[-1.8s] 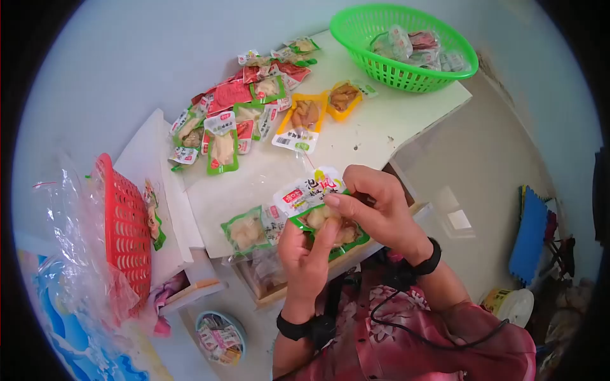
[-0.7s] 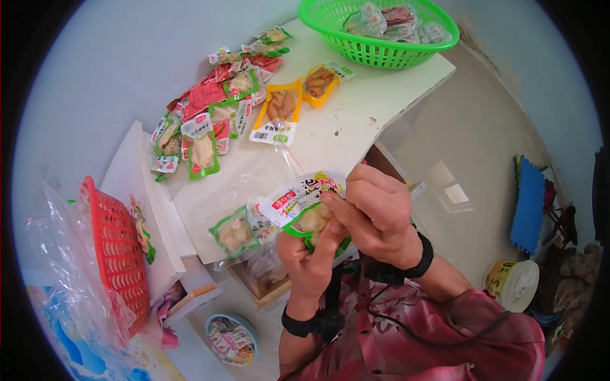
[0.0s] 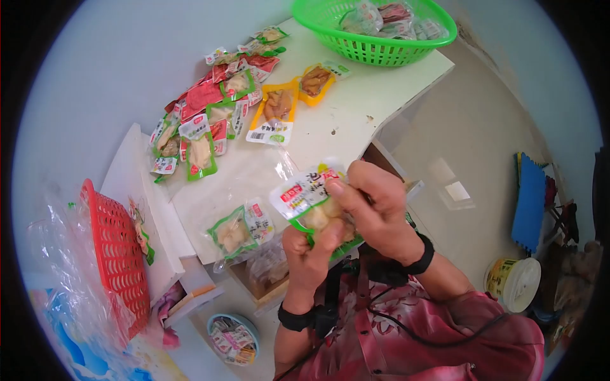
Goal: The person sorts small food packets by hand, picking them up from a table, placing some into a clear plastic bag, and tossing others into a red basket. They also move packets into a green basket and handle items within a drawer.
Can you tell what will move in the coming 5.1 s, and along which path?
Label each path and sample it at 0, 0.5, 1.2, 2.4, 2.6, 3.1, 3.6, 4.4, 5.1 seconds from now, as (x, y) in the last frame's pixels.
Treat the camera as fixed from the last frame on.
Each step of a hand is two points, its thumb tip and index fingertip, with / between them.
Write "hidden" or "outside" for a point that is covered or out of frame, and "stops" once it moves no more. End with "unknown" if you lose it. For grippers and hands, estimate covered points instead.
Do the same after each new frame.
green and white snack packet: (315, 205) (326, 197) (365, 156) (358, 159) (356, 152) (320, 183) (300, 177) (261, 173) (229, 179)
clear plastic zip bag: (253, 202) (253, 202) (253, 202) (254, 196) (252, 195) (249, 203) (233, 213) (261, 195) (243, 194)
left hand: (335, 226)/(336, 212) (293, 222)/(285, 186) (313, 200)/(289, 191) (289, 197)/(288, 196) (290, 199)/(290, 197) (286, 202)/(284, 202) (287, 205)/(280, 200) (237, 209)/(215, 196) (229, 236)/(181, 213)
right hand: (329, 187)/(350, 201) (374, 157)/(336, 168) (385, 150)/(376, 149) (382, 159)/(370, 154) (382, 154)/(370, 148) (340, 173)/(330, 176) (319, 169)/(314, 170) (271, 175)/(265, 177) (236, 163)/(243, 160)

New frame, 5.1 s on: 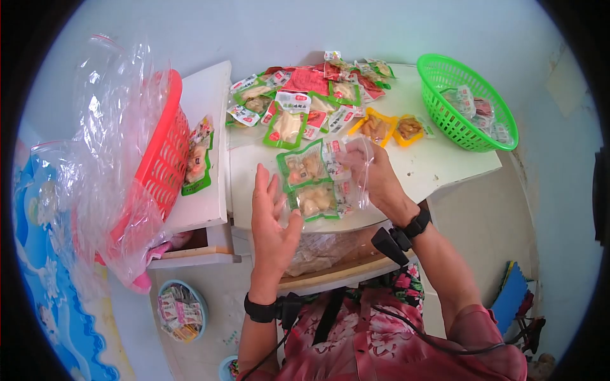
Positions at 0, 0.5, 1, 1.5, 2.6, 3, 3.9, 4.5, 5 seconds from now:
green and white snack packet: (340, 62) (340, 62) (340, 62) (340, 62) (340, 62) (340, 62) (345, 63) (355, 56) (366, 49)
left hand: (296, 212)/(261, 165) (303, 212)/(297, 173) (330, 221)/(321, 178) (394, 256)/(413, 212) (491, 316)/(526, 293) (421, 236)/(443, 192) (270, 182)/(265, 167) (276, 182)/(272, 169) (276, 182)/(271, 169)
right hand: (338, 154)/(341, 156) (350, 150)/(350, 158) (375, 189)/(376, 191) (414, 178)/(409, 166) (415, 179)/(415, 163) (413, 179)/(414, 163) (359, 75)/(360, 73) (339, 68)/(349, 67) (365, 56)/(371, 51)

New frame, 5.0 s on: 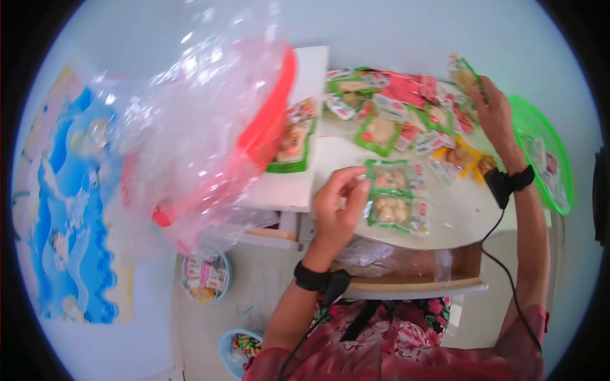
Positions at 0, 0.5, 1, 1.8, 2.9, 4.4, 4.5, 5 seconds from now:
clear plastic zip bag: (412, 195) (412, 195) (412, 195) (412, 195) (412, 195) (424, 202) (423, 202) (421, 208)
green and white snack packet: (467, 76) (438, 219) (442, 249) (426, 259) (450, 278) (491, 228) (483, 226) (437, 197)
left hand: (367, 185)/(365, 171) (430, 234)/(420, 206) (438, 247)/(428, 221) (419, 237)/(421, 226) (449, 295)/(444, 285) (463, 216)/(458, 219) (465, 219)/(460, 221) (478, 226)/(474, 224)
right hand: (471, 86)/(476, 83) (448, 247)/(454, 228) (448, 271)/(443, 257) (438, 267)/(427, 270) (463, 258)/(451, 259) (507, 228)/(500, 232) (498, 229)/(492, 232) (459, 212)/(454, 202)

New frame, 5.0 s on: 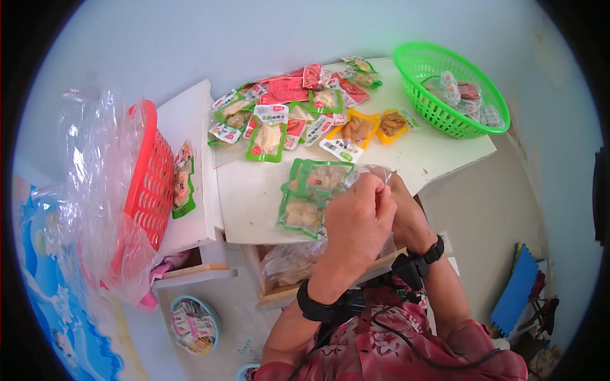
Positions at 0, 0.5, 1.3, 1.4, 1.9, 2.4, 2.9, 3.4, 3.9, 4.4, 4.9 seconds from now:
green and white snack packet: (362, 79) (362, 79) (362, 79) (362, 79) (358, 76) (357, 92) (376, 187) (395, 227) (401, 247) (418, 242) (421, 207)
left hand: (384, 190)/(378, 190) (378, 196)/(372, 197) (248, 205)/(250, 206) (251, 204)/(253, 206) (257, 207)/(258, 206) (257, 204)/(257, 203) (386, 241)/(364, 209) (382, 251)/(376, 236) (387, 265)/(382, 253) (392, 259)/(378, 242) (395, 218)/(379, 208)
right hand: (361, 184)/(357, 176) (355, 183)/(348, 170) (364, 98)/(368, 94) (363, 85)/(365, 74) (360, 84)/(357, 71) (367, 101)/(364, 93) (386, 194)/(370, 176) (402, 221)/(397, 204) (424, 255)/(412, 244) (441, 241)/(427, 241) (442, 214)/(432, 210)

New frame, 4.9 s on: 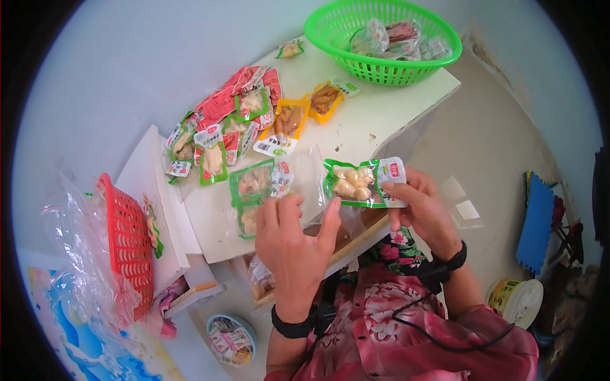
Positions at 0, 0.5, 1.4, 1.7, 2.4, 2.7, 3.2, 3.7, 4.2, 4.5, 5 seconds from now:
clear plastic zip bag: (276, 190) (277, 196) (278, 199) (275, 202) (282, 198) (281, 199) (284, 196) (283, 197) (236, 167) (231, 170) (246, 156)
green and white snack packet: (261, 181) (261, 181) (261, 181) (261, 181) (260, 180) (262, 179) (265, 177) (262, 178) (227, 188) hidden hidden
green and white snack packet: (364, 182) (344, 195) (260, 220) (255, 221) (262, 216) (262, 217) (265, 211) (264, 213) (226, 191) hidden hidden
left hand: (329, 206)/(302, 202) (310, 211)/(307, 214) (239, 231)/(220, 219) (244, 235)/(215, 220) (251, 231)/(226, 220) (243, 237)/(215, 224) (254, 227)/(223, 214) (254, 229)/(235, 219) (245, 235)/(207, 217) (223, 202)/(187, 179) (187, 179)/(187, 171)
right hand: (389, 184)/(378, 181) (368, 193)/(358, 192) (286, 224)/(282, 217) (277, 232)/(275, 224) (304, 204)/(303, 196) (297, 213)/(298, 208) (338, 198)/(343, 177) (309, 206)/(319, 204) (213, 142)/(172, 128) (220, 142)/(178, 117) (270, 118)/(267, 106)

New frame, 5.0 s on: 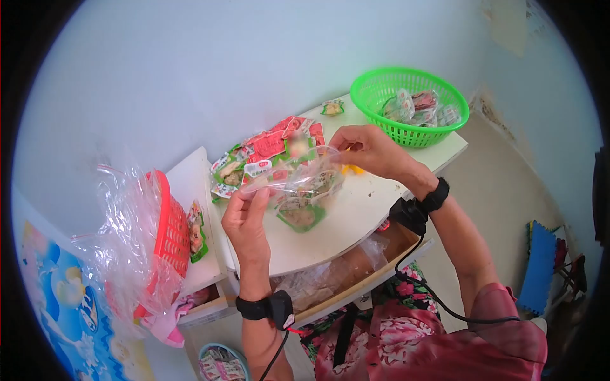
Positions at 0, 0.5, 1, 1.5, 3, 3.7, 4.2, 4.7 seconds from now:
clear plastic zip bag: (300, 189) (299, 189) (300, 192) (312, 191) (304, 190) (318, 186) (314, 189) (313, 186)
left hand: (261, 191)/(261, 185) (253, 194)/(249, 191) (234, 193)/(238, 192) (300, 166)/(291, 148) (255, 190)/(246, 182) (286, 172)/(283, 168) (285, 174)/(281, 172) (269, 175)/(265, 173)
right hand: (335, 159)/(331, 150) (328, 157)/(316, 149) (326, 143)/(314, 146) (324, 145)/(314, 146) (341, 140)/(335, 142) (328, 153)/(325, 139) (340, 148)/(341, 144) (349, 138)/(345, 134)

